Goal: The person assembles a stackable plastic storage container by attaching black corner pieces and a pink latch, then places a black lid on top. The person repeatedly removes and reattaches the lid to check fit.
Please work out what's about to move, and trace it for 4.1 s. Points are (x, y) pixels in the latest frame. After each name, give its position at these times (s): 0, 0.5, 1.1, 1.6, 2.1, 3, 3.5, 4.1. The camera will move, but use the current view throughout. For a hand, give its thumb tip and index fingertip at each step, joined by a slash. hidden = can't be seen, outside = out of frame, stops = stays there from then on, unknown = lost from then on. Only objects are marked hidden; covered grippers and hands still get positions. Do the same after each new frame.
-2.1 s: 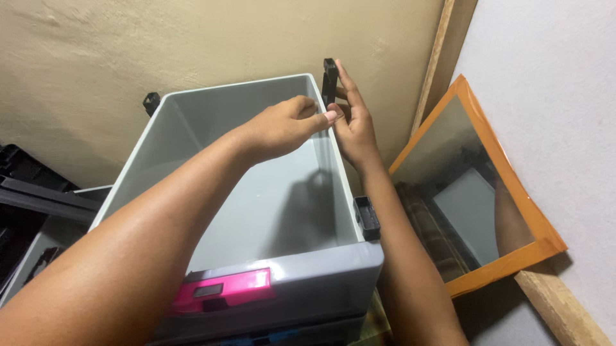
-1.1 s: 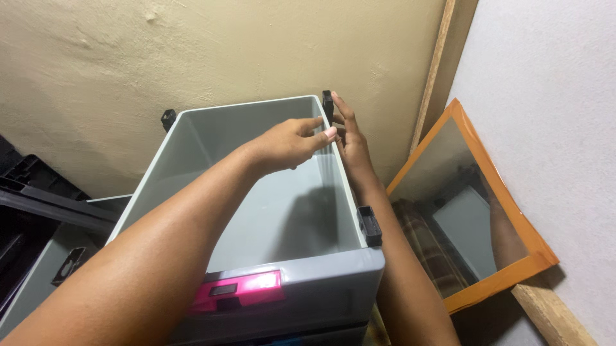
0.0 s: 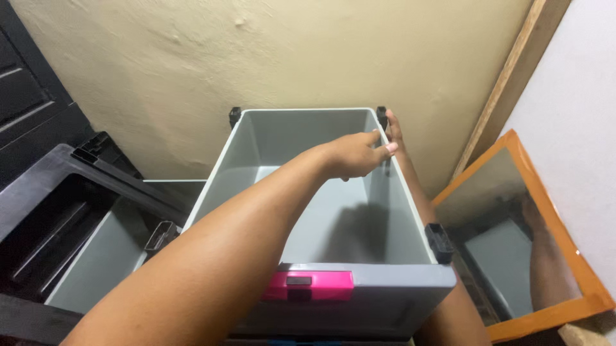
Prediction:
gray plastic drawer with pink latch: (313, 210) (315, 205) (315, 202) (319, 203) (320, 203) (307, 201) (311, 202) (312, 191)
left hand: (395, 146)/(379, 139) (399, 141)/(381, 123) (408, 148)/(376, 132) (403, 152)/(373, 136) (402, 153)/(371, 135) (402, 152)/(373, 132) (406, 158)/(380, 137) (392, 138)/(364, 129)
right hand: (383, 142)/(390, 114) (391, 115)/(387, 133) (405, 93)/(383, 89) (342, 94)/(353, 84) outside/(467, 6) (408, 143)/(398, 141) (381, 210)/(368, 202) (409, 135)/(378, 149)

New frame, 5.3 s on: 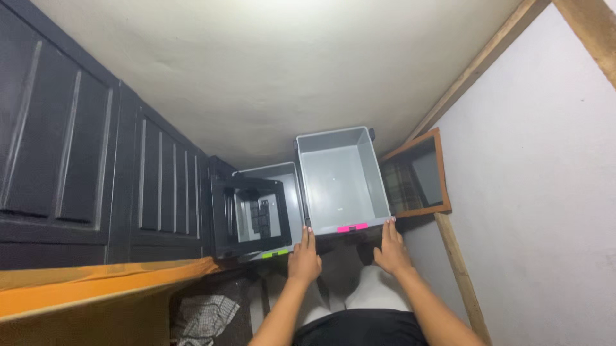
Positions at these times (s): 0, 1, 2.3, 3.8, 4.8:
gray plastic drawer with pink latch: (342, 183) (350, 176) (341, 179) (348, 171) (348, 171)
black rectangular frame lid: (252, 213) (262, 206) (273, 203) (338, 182) (355, 191)
left hand: (316, 260)/(307, 231) (244, 234)/(216, 234) (254, 221)/(239, 220) (294, 182)/(286, 181) (290, 162)/(296, 155)
right hand: (376, 249)/(389, 221) (383, 229)/(388, 209) (353, 238)/(365, 223) (409, 163)/(398, 159) (421, 146)/(422, 142)

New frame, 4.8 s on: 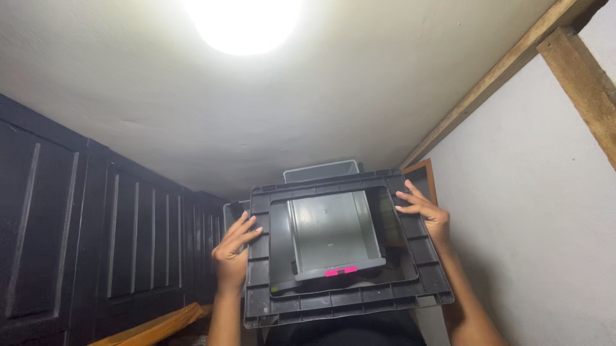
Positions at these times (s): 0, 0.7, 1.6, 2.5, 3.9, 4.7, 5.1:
black rectangular frame lid: (339, 242) (334, 232) (272, 228) (339, 224) (331, 225) stops
left hand: (255, 238)/(262, 232) (268, 248)/(257, 240) (330, 258)/(345, 270) (262, 219)/(262, 214) (294, 228)/(283, 216) stops
right hand: (397, 217)/(399, 211) (397, 233)/(397, 232) (334, 241)/(358, 211) (407, 226)/(400, 224) (350, 272)/(350, 283) (350, 268)/(351, 279) (354, 266)/(354, 278)

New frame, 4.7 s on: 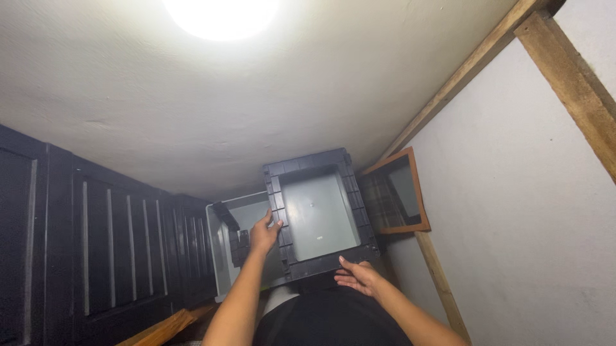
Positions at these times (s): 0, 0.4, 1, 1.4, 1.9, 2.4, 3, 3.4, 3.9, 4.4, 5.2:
black rectangular frame lid: (320, 213) (322, 213) (323, 219) (343, 235) (331, 212) (327, 210) (327, 214) (335, 218) (317, 225) (327, 223) (324, 223)
left hand: (283, 222)/(270, 208) (284, 224)/(271, 209) (286, 232)/(268, 214) (254, 231)/(272, 227) (281, 256)/(277, 253) (282, 252)/(273, 249) (285, 258)/(277, 263) (288, 263)/(280, 260) (251, 239)/(244, 230) (263, 215)/(259, 201) (262, 217)/(256, 202)
right hand: (342, 257)/(343, 267) (346, 254)/(346, 266) (361, 258)/(368, 263) (408, 238)/(407, 244) (383, 200)/(391, 180) (372, 191)/(378, 175) (374, 195)/(378, 178) (387, 200)/(391, 189) (381, 236)/(382, 233) (381, 246)/(384, 244) (379, 247)/(380, 245)

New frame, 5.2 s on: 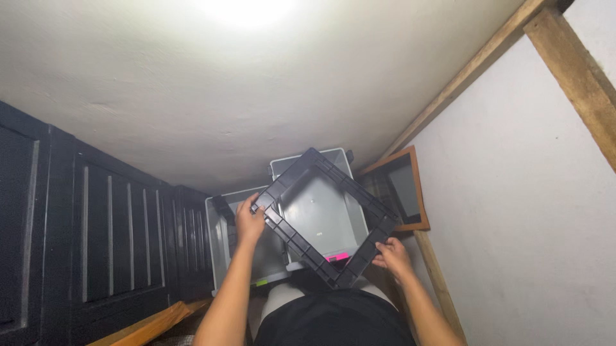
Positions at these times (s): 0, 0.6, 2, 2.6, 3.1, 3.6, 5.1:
black rectangular frame lid: (324, 217) (322, 205) (322, 206) (320, 207) (322, 213) (326, 209) (285, 203)
left hand: (263, 209)/(257, 195) (256, 245)/(252, 237) (265, 208)/(257, 199) (273, 164)/(275, 151) (312, 151)/(321, 146) (267, 197)/(260, 185) (239, 192)/(218, 182)
right hand: (378, 243)/(380, 241) (385, 208)/(392, 180) (377, 205)/(383, 191) (366, 248)/(377, 246) (339, 270)/(330, 285) (379, 216)/(389, 211) (346, 212)/(345, 204)

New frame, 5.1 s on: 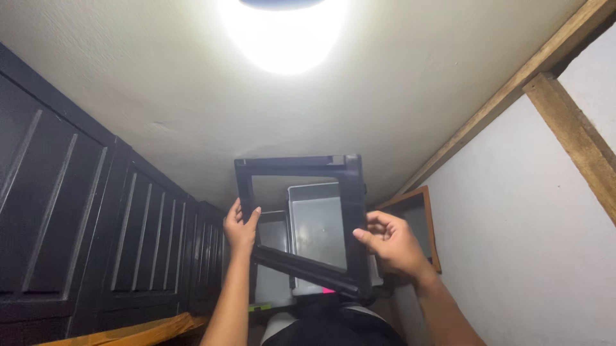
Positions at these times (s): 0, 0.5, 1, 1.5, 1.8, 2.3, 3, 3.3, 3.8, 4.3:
black rectangular frame lid: (300, 221) (248, 255) (328, 233) (324, 218) (323, 211) (332, 251) (332, 232) (314, 257) (320, 264) (335, 247)
left hand: (259, 207)/(241, 197) (306, 221)/(311, 215) (250, 232)/(286, 230) (274, 226)/(271, 231) (278, 233)/(270, 230) (280, 231)/(261, 224) (261, 236)/(264, 228) (231, 252)/(278, 228) (281, 281)/(284, 248) (299, 282)/(289, 259)
right hand: (357, 233)/(356, 226) (315, 226)/(321, 204) (384, 211)/(392, 207) (378, 215)/(374, 217) (372, 232)/(380, 225) (371, 220)/(384, 215) (377, 265)/(385, 259) (359, 324)/(358, 292) (355, 325)/(363, 292) (386, 280)/(396, 272)

